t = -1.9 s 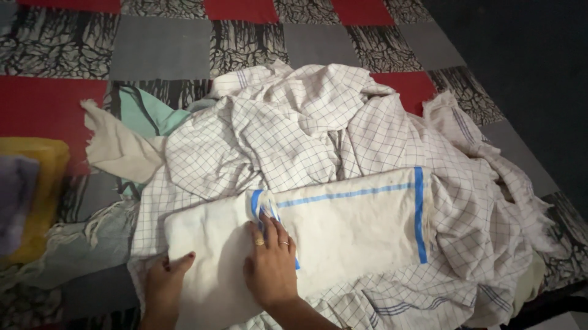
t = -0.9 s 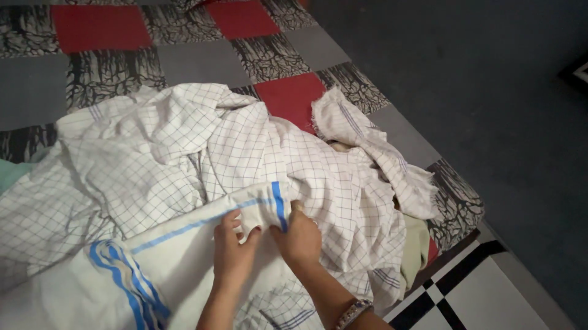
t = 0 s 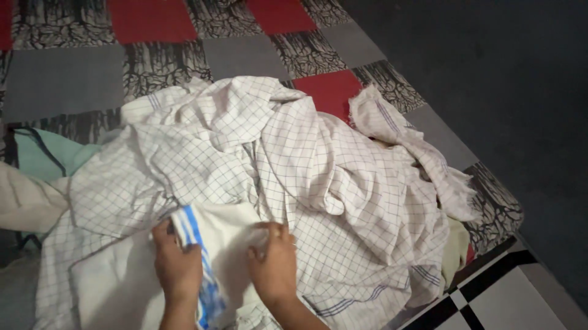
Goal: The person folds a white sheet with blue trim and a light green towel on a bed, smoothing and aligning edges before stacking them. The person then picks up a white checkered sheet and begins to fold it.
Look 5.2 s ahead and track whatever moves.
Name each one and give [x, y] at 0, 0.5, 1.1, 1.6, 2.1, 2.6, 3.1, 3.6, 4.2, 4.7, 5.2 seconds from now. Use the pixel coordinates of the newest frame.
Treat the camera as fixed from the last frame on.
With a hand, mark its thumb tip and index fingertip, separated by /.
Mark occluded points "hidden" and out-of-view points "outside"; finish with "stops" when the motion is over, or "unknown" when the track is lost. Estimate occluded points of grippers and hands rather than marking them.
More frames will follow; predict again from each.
white sheet with blue trim: [170, 270] [174, 276] [176, 281] [179, 281] [173, 285] [148, 291] outside outside outside outside outside
left hand: [197, 243]/[171, 219] [219, 269]/[191, 255] [232, 260]/[213, 237] [111, 290]/[128, 274] [130, 297]/[123, 292] [72, 309]/[80, 293] outside outside outside outside [103, 230]/[91, 202]
right hand: [251, 250]/[260, 228] [253, 237]/[269, 228] [243, 247]/[252, 230] [92, 321]/[122, 260] [125, 312]/[117, 277] [92, 290]/[113, 274] outside outside outside outside [111, 224]/[105, 169]

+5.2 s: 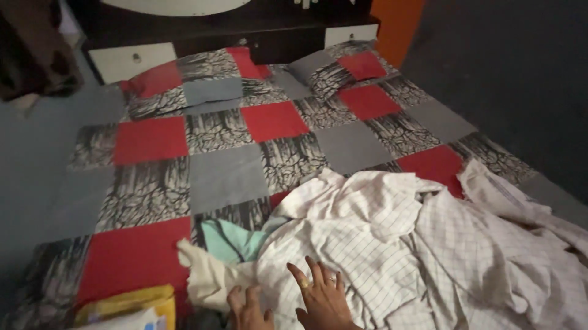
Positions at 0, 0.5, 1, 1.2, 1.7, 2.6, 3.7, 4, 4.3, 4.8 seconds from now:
light green towel with dark trim: [231, 240] [226, 239] [227, 242] [270, 230] [261, 219] hidden hidden hidden hidden hidden
left hand: [267, 313]/[258, 286] [249, 261]/[239, 252] [249, 257]/[242, 243] [259, 248]/[257, 223] [232, 244]/[245, 182] unknown
right hand: [299, 314]/[291, 263] [298, 258]/[286, 226] [292, 264]/[281, 231] [278, 273]/[274, 228] [278, 219]/[274, 200] unknown

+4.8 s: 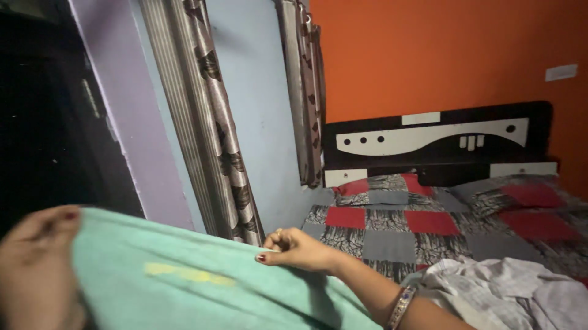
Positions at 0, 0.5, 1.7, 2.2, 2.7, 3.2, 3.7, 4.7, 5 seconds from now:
light green towel with dark trim: [202, 280] [162, 289] outside outside outside outside outside [267, 318] [271, 286]
left hand: [77, 212]/[75, 205] [127, 222]/[91, 193] [51, 287]/[33, 243] outside [100, 270]/[92, 248] [46, 254]/[21, 266] [177, 269]/[162, 254] [247, 250]/[237, 244] [224, 209]/[214, 208]
right hand: [259, 259]/[263, 259] [102, 207]/[102, 196] [23, 258]/[36, 259] [122, 292]/[128, 284] [97, 278]/[98, 254] [165, 297]/[188, 277] [158, 256]/[161, 244] [255, 244]/[258, 233] [311, 259]/[311, 245]

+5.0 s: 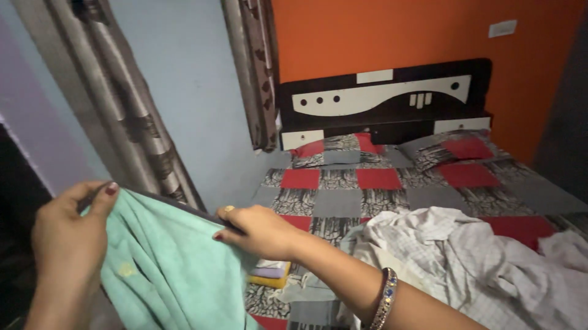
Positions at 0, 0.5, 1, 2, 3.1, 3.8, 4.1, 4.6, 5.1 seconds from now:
light green towel with dark trim: [175, 266] [280, 258] [313, 240] [304, 250] [277, 248] [268, 258] [275, 270] [248, 258] [272, 278]
left hand: [114, 189]/[105, 188] [261, 198]/[260, 198] [296, 175]/[305, 170] [288, 204]/[291, 200] [235, 186]/[237, 185] [218, 199]/[220, 199] [261, 217]/[255, 203] [226, 196]/[221, 195] [261, 226]/[258, 196]
right hand: [216, 235]/[221, 220] [292, 192]/[284, 187] [290, 201]/[288, 200] [308, 206]/[304, 206] [292, 235]/[297, 227] [292, 222]/[295, 216] [272, 215]/[273, 205] [272, 232]/[273, 222] [262, 216]/[261, 212]

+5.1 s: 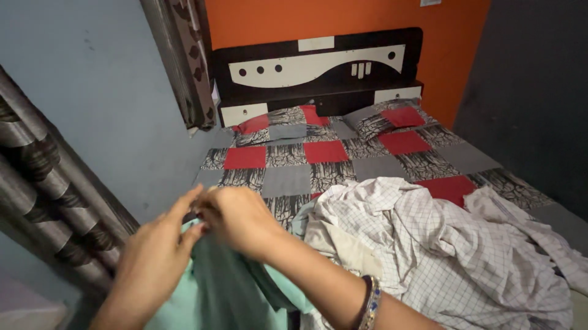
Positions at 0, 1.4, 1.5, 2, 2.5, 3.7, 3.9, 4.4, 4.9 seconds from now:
light green towel with dark trim: [225, 289] [238, 284] [234, 277] [215, 244] [232, 234] [305, 254] [302, 251] [287, 254] [202, 222]
left hand: [203, 227]/[194, 188] [213, 229]/[199, 199] [207, 219]/[200, 210] [169, 189]/[162, 188] [200, 177]/[198, 179] [289, 196]/[293, 179] [286, 196]/[290, 176] [264, 197]/[272, 169] [129, 148]/[155, 131]
right hand: [202, 215]/[200, 209] [208, 216]/[207, 204] [221, 217]/[217, 202] [276, 212]/[267, 197] [304, 225]/[279, 217] [304, 207]/[303, 197] [301, 200]/[303, 189] [269, 196]/[283, 184] [239, 211]/[230, 188]

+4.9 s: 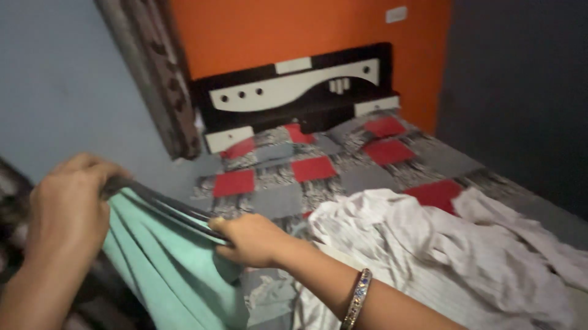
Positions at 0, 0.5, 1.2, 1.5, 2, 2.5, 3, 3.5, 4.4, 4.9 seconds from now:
light green towel with dark trim: [179, 266] [111, 284] [117, 265] [153, 251] [154, 253] [129, 263] [92, 279] [127, 291] outside [321, 325]
left hand: [98, 197]/[125, 177] outside outside [37, 229]/[58, 215] [123, 204]/[109, 176] [83, 224]/[99, 198] [13, 254]/[15, 226] [121, 271]/[129, 243] outside/[340, 329] outside
right hand: [219, 250]/[209, 225] [183, 205]/[186, 198] [178, 178]/[193, 175] [184, 154]/[194, 156] [107, 174]/[110, 181] [141, 238]/[108, 196] [105, 224]/[88, 191] [167, 223]/[153, 208] [384, 288]/[380, 277] outside

